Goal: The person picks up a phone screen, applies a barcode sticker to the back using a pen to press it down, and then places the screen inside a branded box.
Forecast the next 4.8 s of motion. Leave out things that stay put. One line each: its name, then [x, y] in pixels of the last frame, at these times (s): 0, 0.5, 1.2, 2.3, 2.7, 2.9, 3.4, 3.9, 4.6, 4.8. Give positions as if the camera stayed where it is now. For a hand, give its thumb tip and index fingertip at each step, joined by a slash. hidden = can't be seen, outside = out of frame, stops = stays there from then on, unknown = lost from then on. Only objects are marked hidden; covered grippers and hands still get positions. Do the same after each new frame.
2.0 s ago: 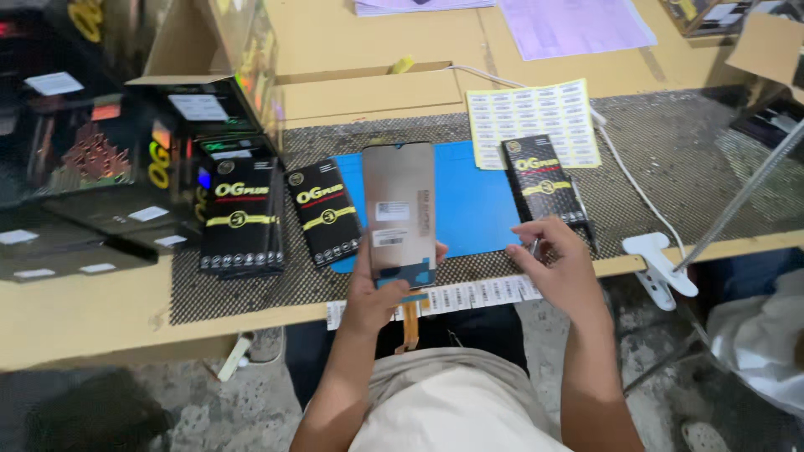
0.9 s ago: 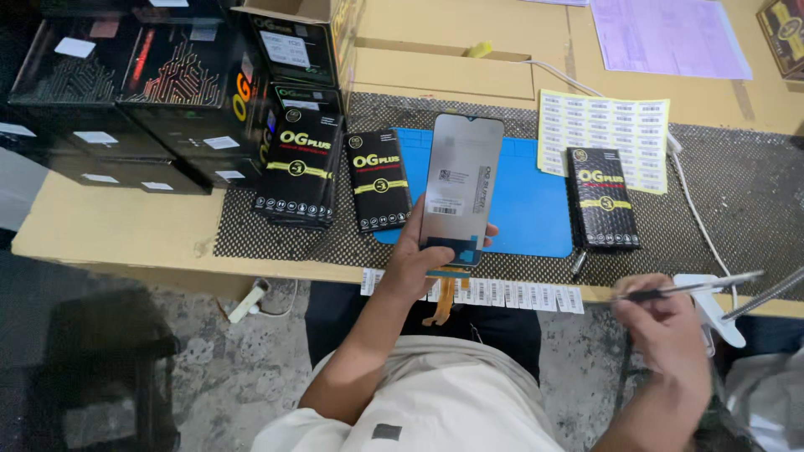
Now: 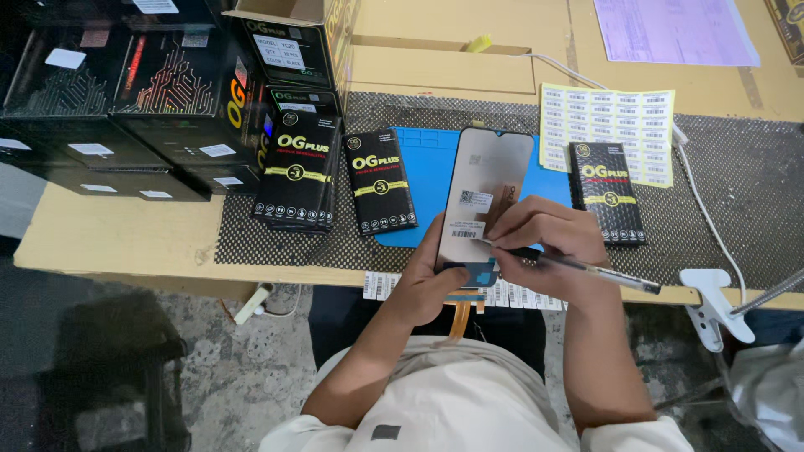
phone screen with orange flex cable: [484, 205] [482, 205] [481, 206] [475, 206] [476, 206] [476, 206] [477, 205] [477, 206] [473, 202] [464, 200]
ballpoint pen: [575, 265] [577, 267] [574, 268] [568, 268] [569, 267] [569, 267] [569, 265] [573, 266] [600, 255] [619, 232]
right hand: [490, 252]/[498, 256] [490, 252]/[499, 258] [490, 252]/[496, 256] [484, 253]/[492, 260] [486, 251]/[493, 257] [486, 251]/[493, 256] [483, 246]/[491, 255] [487, 248]/[496, 257] [504, 251]/[521, 262] [530, 250]/[554, 274]

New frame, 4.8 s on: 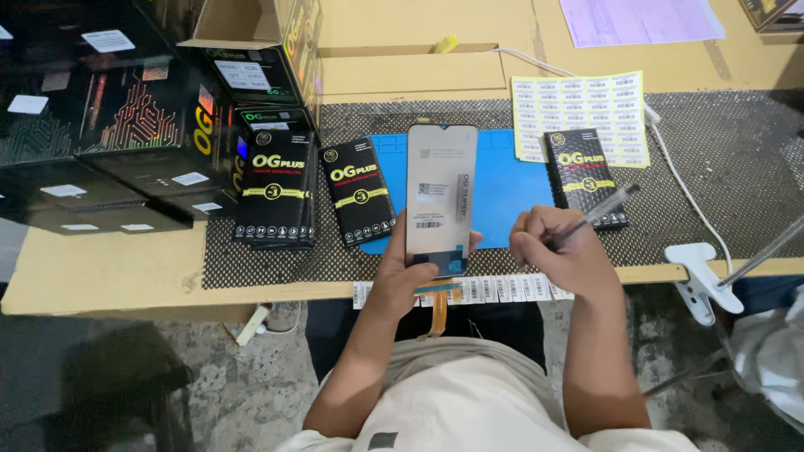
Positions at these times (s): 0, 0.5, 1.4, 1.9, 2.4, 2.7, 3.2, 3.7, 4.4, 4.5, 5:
phone screen with orange flex cable: [441, 201] [440, 212] [485, 195] [509, 221] [515, 226] [538, 215] [552, 198] [485, 210] hidden hidden hidden
ballpoint pen: [588, 218] [636, 226] [622, 229] stops
black OG Plus box: [358, 191] [358, 191] [358, 191] [351, 189] [378, 216] [385, 229] [399, 239] [428, 238] [561, 182] [618, 158] [598, 164]
left hand: [446, 277]/[428, 204] [442, 331]/[432, 210] [460, 258]/[476, 209] [399, 237]/[392, 211] [391, 255]/[385, 252] [418, 257]/[393, 203] [420, 275]/[424, 212] [453, 277]/[429, 199] [461, 260]/[424, 196] [439, 258]/[417, 203] [327, 263]/[300, 227]
right hand: [510, 244]/[536, 265] [615, 236]/[624, 226] [478, 260]/[475, 208] [507, 251]/[509, 227] [506, 255]/[510, 232] [526, 249]/[536, 230] [537, 231]/[549, 209] [493, 238]/[477, 210] [522, 242]/[519, 213] [578, 220]/[582, 182] [591, 197]/[615, 181]

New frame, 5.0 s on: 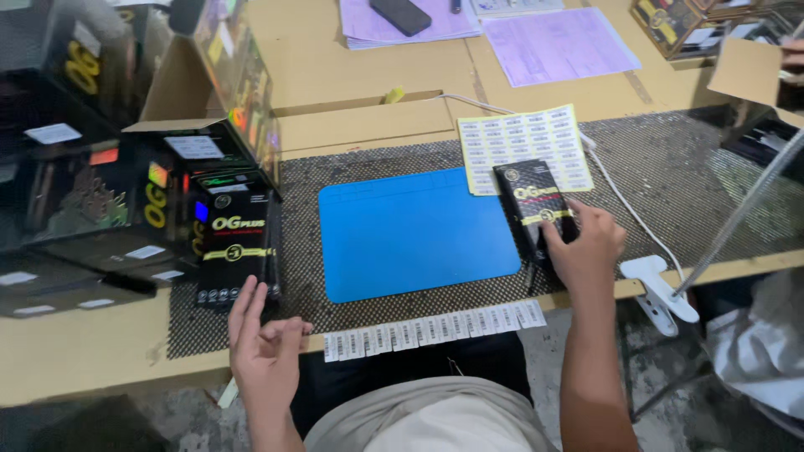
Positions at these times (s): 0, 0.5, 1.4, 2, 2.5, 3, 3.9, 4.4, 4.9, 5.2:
black OG Plus box: [536, 210] [513, 238] stops
black OG Plus box: [235, 247] [245, 277] [393, 262] [384, 271] [392, 278] [357, 243] [360, 244] [350, 247] [326, 261] [326, 261]
phone screen with orange flex cable: hidden hidden hidden hidden [457, 261] [505, 214] [477, 234] [470, 255] [435, 214] [385, 174]
left hand: [295, 325]/[267, 290] [262, 337]/[260, 329] [378, 315]/[346, 241] [357, 307]/[345, 255] [357, 313]/[354, 259] [363, 288]/[319, 243] [359, 305]/[356, 269] [358, 279]/[371, 268] [410, 297]/[432, 243] [388, 282]/[380, 250]
right hand: [550, 230]/[569, 212] [508, 291]/[503, 279] [466, 255]/[469, 250] [456, 265]/[447, 255] [450, 286]/[440, 280] [551, 237]/[544, 220] [530, 238]/[527, 237] [517, 221]/[510, 228] [502, 179]/[485, 174] [481, 229]/[454, 258]

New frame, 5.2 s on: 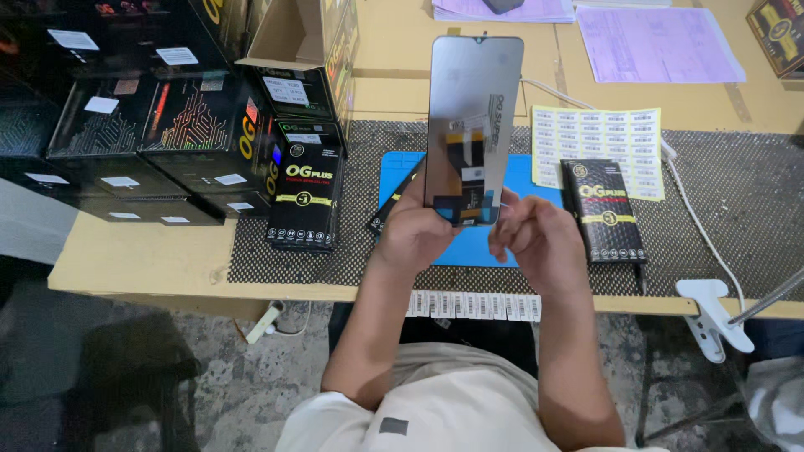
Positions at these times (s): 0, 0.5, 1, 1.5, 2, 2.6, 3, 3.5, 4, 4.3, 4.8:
phone screen with orange flex cable: [472, 131] [441, 140] [447, 146] [464, 155] [461, 164] [462, 162] [457, 166] [452, 163] [445, 159] [446, 155] [454, 151]
left hand: [452, 238]/[454, 204] [461, 270]/[455, 166] [456, 269]/[457, 163] [450, 281]/[472, 181] [442, 265]/[464, 179] [449, 270]/[466, 171] [439, 277]/[456, 172] [434, 258]/[450, 176] [426, 243]/[440, 173] [427, 240]/[438, 173] [432, 245]/[441, 165]
right hand: [548, 206]/[513, 231] [465, 258]/[451, 248] [465, 260]/[462, 257] [476, 263]/[478, 287] [459, 270]/[461, 282] [458, 267]/[457, 268] [455, 273]/[452, 268] [458, 263]/[459, 277] [457, 264]/[457, 274] [456, 261]/[451, 261] [457, 255]/[448, 243]

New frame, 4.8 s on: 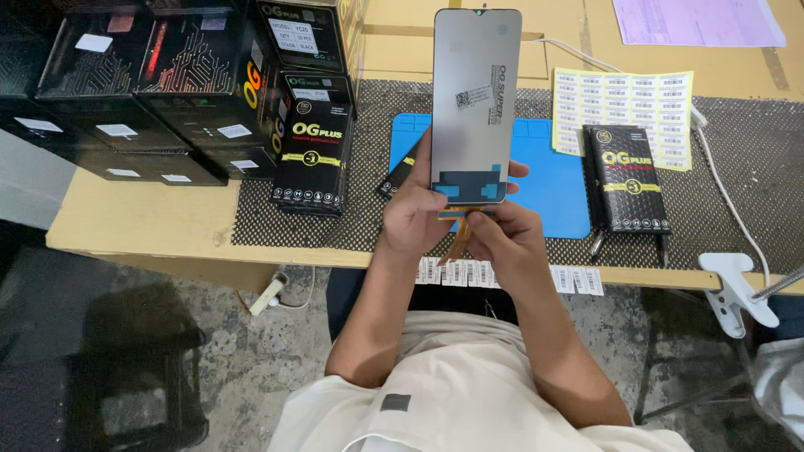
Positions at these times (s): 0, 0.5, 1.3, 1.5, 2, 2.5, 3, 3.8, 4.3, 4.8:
phone screen with orange flex cable: [475, 108] [444, 102] [431, 105] [431, 106] [463, 122] [478, 129] [487, 134] [486, 127] [502, 135] [492, 149]
left hand: [449, 207]/[461, 122] [445, 204]/[440, 113] [440, 198]/[430, 115] [439, 198]/[428, 114] [465, 288]/[459, 148] [482, 280]/[471, 148] [490, 253]/[471, 154] [484, 218]/[460, 140] [503, 225]/[490, 141] [492, 244]/[491, 148]
right hand: [472, 224]/[463, 210] [460, 251]/[457, 251] [464, 309]/[460, 284] [456, 327]/[463, 283] [479, 272]/[498, 230] [479, 257]/[497, 220] [516, 237]/[520, 201] [482, 235]/[534, 167] [496, 226]/[553, 177] [497, 259]/[492, 248]

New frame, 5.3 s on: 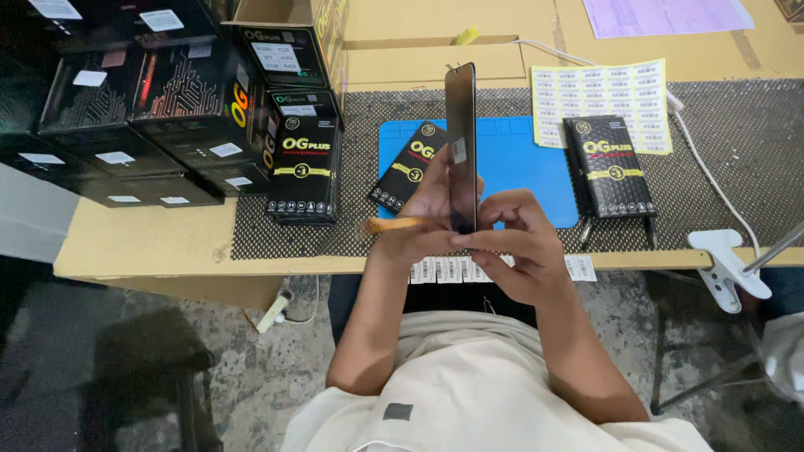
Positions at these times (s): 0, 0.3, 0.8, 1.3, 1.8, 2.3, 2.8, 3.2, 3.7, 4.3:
phone screen with orange flex cable: [462, 148] [466, 148] [476, 162] [506, 193] [502, 206] [456, 151] [455, 150] [483, 156] [493, 163] [495, 165]
left hand: [463, 247]/[468, 153] [472, 263]/[470, 149] [477, 281]/[481, 161] [487, 310]/[500, 175] [486, 322]/[507, 190] [483, 248]/[466, 146] [487, 212]/[407, 131] [501, 254]/[442, 138] [504, 246]/[508, 194] [505, 263]/[510, 253]
right hand: [478, 257]/[467, 246] [484, 253]/[468, 237] [483, 246]/[471, 227] [534, 197]/[528, 166] [532, 208]/[522, 141] [473, 212]/[463, 190] [473, 205]/[511, 131] [482, 186]/[498, 140] [499, 186]/[476, 156] [493, 209]/[474, 155]

